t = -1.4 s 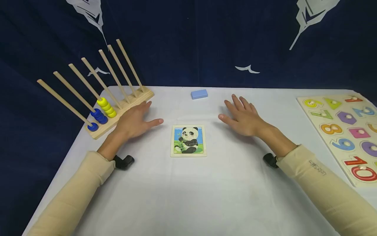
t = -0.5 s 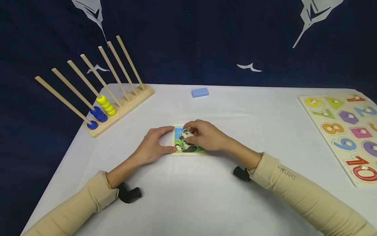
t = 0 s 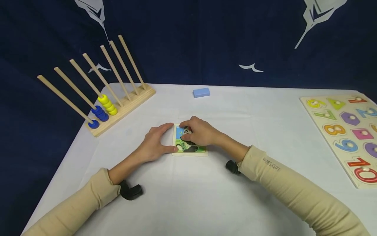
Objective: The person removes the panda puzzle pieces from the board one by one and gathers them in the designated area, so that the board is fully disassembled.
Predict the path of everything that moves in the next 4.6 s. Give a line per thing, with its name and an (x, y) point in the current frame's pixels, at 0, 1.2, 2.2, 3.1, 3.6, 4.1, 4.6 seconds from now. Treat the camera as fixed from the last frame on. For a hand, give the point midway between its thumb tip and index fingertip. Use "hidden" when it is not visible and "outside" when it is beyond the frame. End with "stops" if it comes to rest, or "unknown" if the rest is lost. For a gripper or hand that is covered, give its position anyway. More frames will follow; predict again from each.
left hand: (179, 137) (182, 146) stops

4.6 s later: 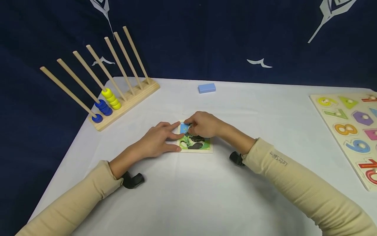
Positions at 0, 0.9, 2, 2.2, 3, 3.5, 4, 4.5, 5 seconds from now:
light blue sky corner puzzle piece: (184, 127) (185, 127) (184, 127) (184, 126) (184, 125) (184, 126) (184, 123) (195, 123) (210, 125)
right hand: (190, 127) (191, 126) (189, 126) (190, 125) (191, 127) (190, 125) (191, 122) (201, 122) (217, 124)

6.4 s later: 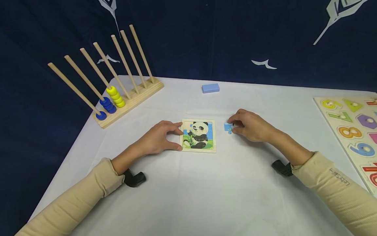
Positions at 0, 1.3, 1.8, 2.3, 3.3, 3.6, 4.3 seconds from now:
right hand: (235, 127) (198, 130) (198, 131) (197, 129) (201, 125) (201, 125) (209, 127)

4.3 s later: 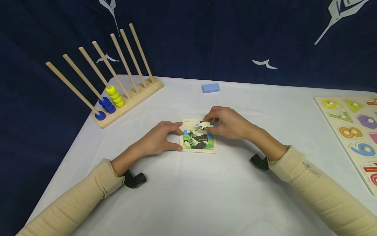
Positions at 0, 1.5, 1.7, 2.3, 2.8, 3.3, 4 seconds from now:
panda face puzzle piece: (204, 125) (244, 126) (244, 127) (244, 127) hidden hidden (246, 126)
right hand: (209, 127) (250, 127) (249, 128) (248, 127) (232, 125) (215, 129) (211, 132)

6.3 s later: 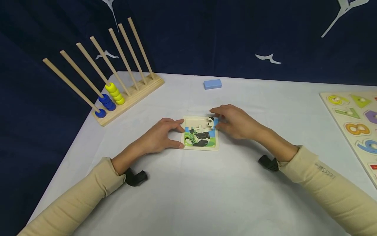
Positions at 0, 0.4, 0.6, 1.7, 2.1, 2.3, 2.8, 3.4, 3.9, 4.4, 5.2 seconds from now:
panda ear and sky corner puzzle piece: (213, 122) (220, 125) (224, 126) (254, 127) (263, 127) stops
right hand: (218, 119) (224, 124) (228, 125) (259, 127) (268, 126) (268, 127) (267, 127) (269, 124) (250, 124) (219, 126) (195, 134)

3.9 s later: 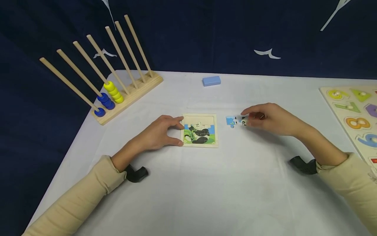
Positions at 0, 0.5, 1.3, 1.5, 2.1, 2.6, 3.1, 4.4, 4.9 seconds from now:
bamboo and paw puzzle piece: (189, 130) (189, 130) (189, 130) (189, 129) (189, 128) (189, 128) (189, 128) (217, 128) (229, 133)
right hand: (249, 121) (219, 123) (194, 132) (194, 132) (194, 131) (194, 131) (195, 130) (223, 129) (235, 134)

